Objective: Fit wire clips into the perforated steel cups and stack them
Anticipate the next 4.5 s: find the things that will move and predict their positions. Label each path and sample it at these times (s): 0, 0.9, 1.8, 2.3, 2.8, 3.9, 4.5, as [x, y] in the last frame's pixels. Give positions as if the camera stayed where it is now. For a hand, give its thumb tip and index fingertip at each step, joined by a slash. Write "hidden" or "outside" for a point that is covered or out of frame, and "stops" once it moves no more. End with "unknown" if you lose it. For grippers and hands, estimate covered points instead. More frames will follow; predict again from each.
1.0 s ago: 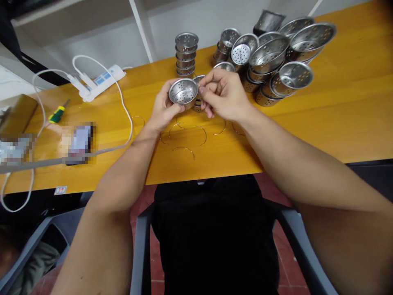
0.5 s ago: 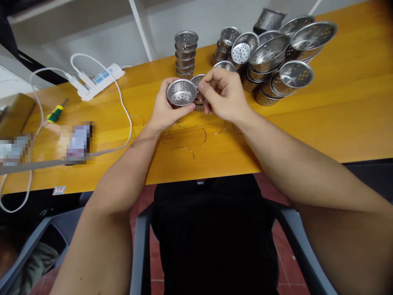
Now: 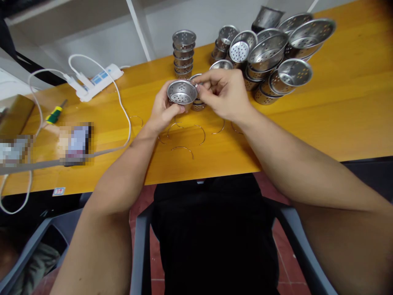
perforated steel cup: [182, 93] [188, 97] [188, 97] [190, 101] [187, 102] [184, 98] [178, 92]
curved wire clip: [195, 86] [196, 88] [196, 88] [195, 93] [188, 101] [186, 97] [181, 93]
left hand: [179, 114]/[181, 85] [188, 120]/[187, 87] [190, 119]/[187, 88] [202, 122]/[192, 90] [196, 117]/[191, 99] [195, 115]/[188, 88] [194, 101]/[182, 79]
right hand: [184, 91]/[192, 86] [188, 97]/[196, 92] [186, 97]/[195, 92] [183, 93]/[192, 93] [187, 101]/[195, 97] [185, 102]/[192, 92] [184, 106]/[187, 94]

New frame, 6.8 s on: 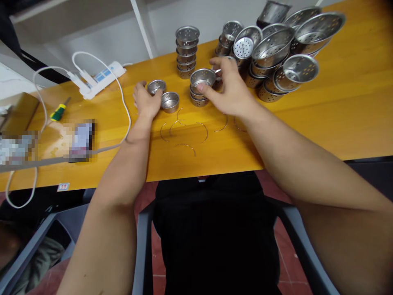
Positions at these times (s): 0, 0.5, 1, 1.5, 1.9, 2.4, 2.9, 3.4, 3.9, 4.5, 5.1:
perforated steel cup: [170, 102] [173, 101] [172, 100] [178, 91] [179, 93] [181, 94] [181, 95] [181, 93] [190, 93] [185, 92] [183, 93]
curved wire clip: [224, 125] [224, 125] [224, 125] [224, 125] [224, 126] [223, 120] [221, 114] [186, 94] [196, 81] [198, 66] [194, 79]
left hand: [164, 86]/[149, 84] [175, 111]/[167, 101] [166, 96]/[172, 92] [170, 89]/[173, 90] [171, 92]/[174, 92] [174, 92]/[175, 94] [176, 92]/[177, 92] [177, 85]/[180, 75] [191, 113]/[191, 81] [187, 111]/[185, 83] [195, 111]/[186, 84]
right hand: [194, 89]/[197, 54] [211, 61]/[207, 53] [211, 63]/[206, 60] [237, 106]/[223, 106] [229, 122]/[226, 127] [235, 126]/[236, 126] [229, 122]/[234, 119] [177, 101]/[189, 99] [187, 79]/[194, 81] [191, 67]/[198, 75] [188, 80]/[194, 84]

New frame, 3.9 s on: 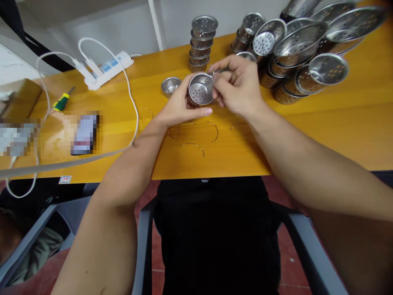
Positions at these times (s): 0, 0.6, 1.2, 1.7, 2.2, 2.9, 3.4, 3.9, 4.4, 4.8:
curved wire clip: [213, 75] [218, 58] [212, 72] [212, 71] [210, 73] [207, 79] stops
right hand: [203, 72]/[208, 75] [210, 59]/[214, 69] [206, 74]/[209, 79] [198, 72]/[209, 77] [199, 76]/[208, 79] [198, 81]/[203, 84] [198, 79]/[204, 81] [197, 83]/[206, 86] [199, 81]/[205, 84] [199, 82]/[203, 82]

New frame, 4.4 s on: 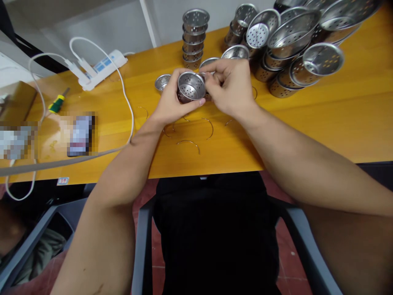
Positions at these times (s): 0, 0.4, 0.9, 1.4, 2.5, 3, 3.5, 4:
perforated steel cup: [191, 88] [191, 87] [192, 88] [192, 89] [185, 88] [187, 90] [182, 82] [186, 79]
curved wire clip: [200, 75] [200, 75] [199, 76] [198, 81] [187, 91] [188, 94] [183, 86] hidden
left hand: [201, 107]/[193, 76] [201, 105]/[192, 76] [203, 105]/[193, 78] [209, 111]/[194, 77] [200, 103]/[190, 84] [201, 107]/[194, 84] [200, 91]/[187, 72] [202, 99]/[184, 59]
right hand: [191, 78]/[198, 81] [192, 79]/[196, 79] [195, 81]/[197, 81] [187, 80]/[193, 82] [188, 98]/[196, 92] [188, 104]/[196, 98] [191, 86]/[188, 81] [184, 105]/[181, 88]

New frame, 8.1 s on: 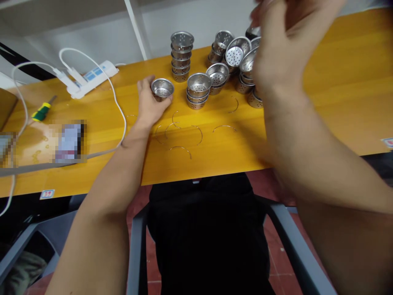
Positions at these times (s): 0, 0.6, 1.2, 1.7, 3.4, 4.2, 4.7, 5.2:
perforated steel cup: [162, 89] [168, 87] [160, 83] [177, 81] hidden [242, 46] stops
short stack of perforated steel cups: [198, 90] [198, 90] [187, 97] [179, 108] [179, 105] [179, 105] [175, 92] [187, 100]
left hand: [174, 95]/[154, 80] [180, 94]/[162, 74] [173, 85]/[153, 70] [187, 92]/[166, 66] [185, 98]/[184, 86] [189, 109]/[177, 78] [186, 106]/[173, 88] [194, 116]/[185, 103]

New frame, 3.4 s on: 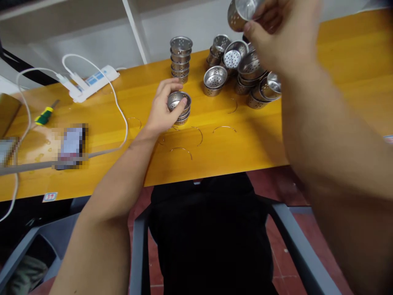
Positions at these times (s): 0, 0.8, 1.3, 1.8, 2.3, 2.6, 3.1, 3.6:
short stack of perforated steel cups: [179, 107] [179, 107] [176, 95] [188, 103] [187, 103] [189, 101] [190, 101] [187, 102]
left hand: [185, 101]/[184, 88] [190, 111]/[177, 81] [186, 108]/[174, 91] [194, 117]/[185, 105] [195, 119]/[185, 105] [191, 123]/[183, 87] [196, 121]/[188, 93] [197, 124]/[186, 104]

